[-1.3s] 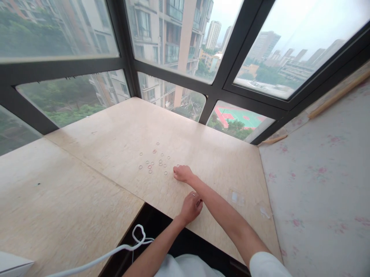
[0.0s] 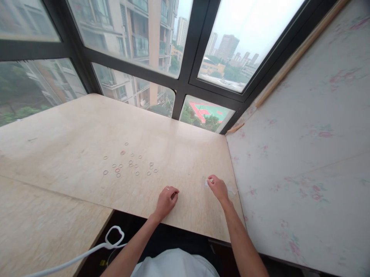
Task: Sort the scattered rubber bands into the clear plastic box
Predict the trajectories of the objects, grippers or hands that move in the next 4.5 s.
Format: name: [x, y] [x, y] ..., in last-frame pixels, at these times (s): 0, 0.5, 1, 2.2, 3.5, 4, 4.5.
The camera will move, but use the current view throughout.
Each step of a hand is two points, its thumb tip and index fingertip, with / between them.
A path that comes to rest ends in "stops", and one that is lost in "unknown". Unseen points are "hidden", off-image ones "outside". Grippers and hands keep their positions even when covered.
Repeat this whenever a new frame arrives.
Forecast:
yellow rubber band: [106, 158] [106, 158] [107, 157] [148, 161] hidden hidden hidden
left hand: [176, 194]/[179, 194] [175, 193]/[177, 193] [108, 161]/[110, 157] [150, 159]/[149, 159] [186, 178]/[187, 179] [184, 181]/[186, 182] [185, 184]/[185, 183]
right hand: [209, 178]/[210, 180] [197, 196]/[196, 197] [195, 201]/[193, 202] [196, 199]/[193, 202] [197, 199]/[194, 203] [172, 168]/[171, 172] [141, 160]/[140, 158]

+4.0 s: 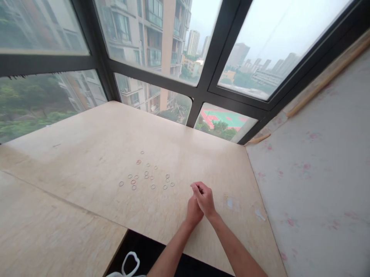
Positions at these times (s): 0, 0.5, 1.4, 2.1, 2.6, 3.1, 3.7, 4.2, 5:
yellow rubber band: [156, 167] [155, 168] [195, 184] [233, 194] [231, 195] hidden hidden hidden hidden
left hand: [204, 199]/[207, 199] [206, 203]/[205, 201] [205, 200]/[205, 203] [207, 197]/[208, 198] [207, 197]/[207, 198] [207, 198]/[208, 199] [206, 200]/[208, 201] [166, 178]/[167, 175] [166, 185]/[165, 187]
right hand: [193, 185]/[191, 189] [157, 171]/[155, 168] [196, 184]/[197, 187] [235, 195]/[232, 193] [233, 195]/[229, 194] [233, 203]/[228, 203] [225, 213]/[220, 218] [225, 213]/[221, 220] [224, 215]/[221, 223]

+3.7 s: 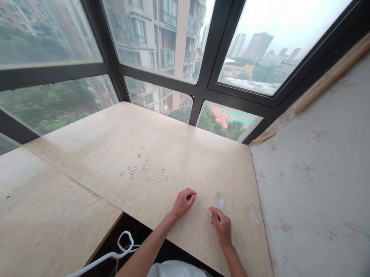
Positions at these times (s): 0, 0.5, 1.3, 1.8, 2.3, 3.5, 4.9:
yellow rubber band: [162, 174] [162, 175] [161, 178] [167, 179] [218, 193] hidden hidden
green rubber band: [166, 178] [166, 178] [166, 178] [166, 178] [166, 178] [166, 178] [233, 201]
left hand: [195, 195]/[197, 197] [160, 172]/[162, 169] [160, 178]/[160, 180] [165, 179]/[164, 180] [218, 194]/[219, 194] [192, 212]/[195, 212] [191, 214]/[195, 216]
right hand: [213, 210]/[209, 215] [213, 210]/[209, 216] [211, 212]/[209, 219] [212, 215]/[208, 221] [220, 239]/[216, 247] [198, 203]/[194, 199] [233, 200]/[233, 201]

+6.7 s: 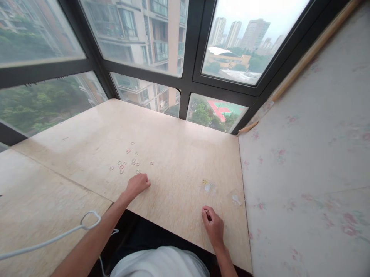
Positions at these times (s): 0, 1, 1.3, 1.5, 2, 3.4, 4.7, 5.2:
green rubber band: [149, 183] [214, 182] hidden hidden hidden hidden hidden hidden
green rubber band: [138, 172] [138, 172] [138, 172] [138, 172] [138, 172] [151, 180] [214, 184] hidden
left hand: [146, 182]/[145, 184] [212, 183]/[214, 183] [201, 184]/[203, 185] [184, 193]/[185, 194] [171, 200]/[174, 201] [169, 204]/[173, 205] stops
right hand: [204, 211]/[202, 210] [206, 206]/[204, 206] [206, 206]/[204, 206] [206, 206]/[205, 207] [169, 188]/[167, 185] [152, 182]/[152, 182] [214, 184]/[214, 187] [203, 193]/[203, 195]

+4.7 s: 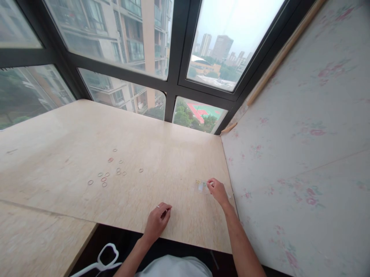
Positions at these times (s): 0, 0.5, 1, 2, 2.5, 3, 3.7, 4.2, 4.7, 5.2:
green rubber band: [100, 175] [100, 175] [100, 175] [100, 175] [100, 175] [101, 176] [118, 169] [193, 177] [205, 181] hidden
left hand: [169, 210]/[172, 210] [169, 210]/[172, 210] [116, 183]/[116, 182] [100, 187]/[101, 185] [90, 178]/[93, 176] [99, 176]/[101, 178] [117, 170]/[117, 171] [192, 176]/[190, 176] [203, 181]/[206, 182] [194, 181]/[194, 182]
right hand: [208, 183]/[208, 186] [200, 193]/[198, 196] [190, 196]/[189, 196] [189, 197]/[189, 198] [189, 198]/[189, 198] [188, 198]/[190, 198] [189, 198]/[189, 197] [190, 198]/[188, 198] [192, 203]/[189, 203] [193, 201]/[189, 201]

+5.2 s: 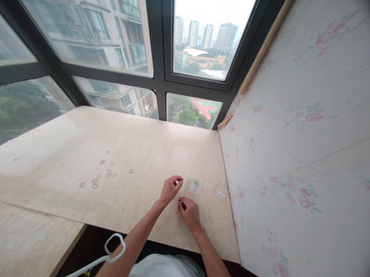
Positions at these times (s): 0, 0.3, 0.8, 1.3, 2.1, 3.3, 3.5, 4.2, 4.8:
green rubber band: [109, 171] [109, 171] [109, 171] [109, 171] [118, 175] [198, 187] [200, 186] [198, 182] [196, 182]
left hand: [181, 181]/[183, 181] [166, 195]/[168, 195] [161, 205]/[165, 200] [161, 205]/[160, 207] [160, 208]/[156, 211] [160, 203]/[163, 204] [160, 202]/[163, 204] [161, 202]/[163, 203] [161, 197]/[163, 198]
right hand: [181, 202]/[178, 202] [180, 201]/[177, 202] [145, 187]/[145, 187] [109, 173]/[105, 171] [119, 174]/[118, 174] [200, 185]/[200, 185] [202, 183]/[201, 184] [199, 181]/[199, 186] [197, 181]/[196, 183]

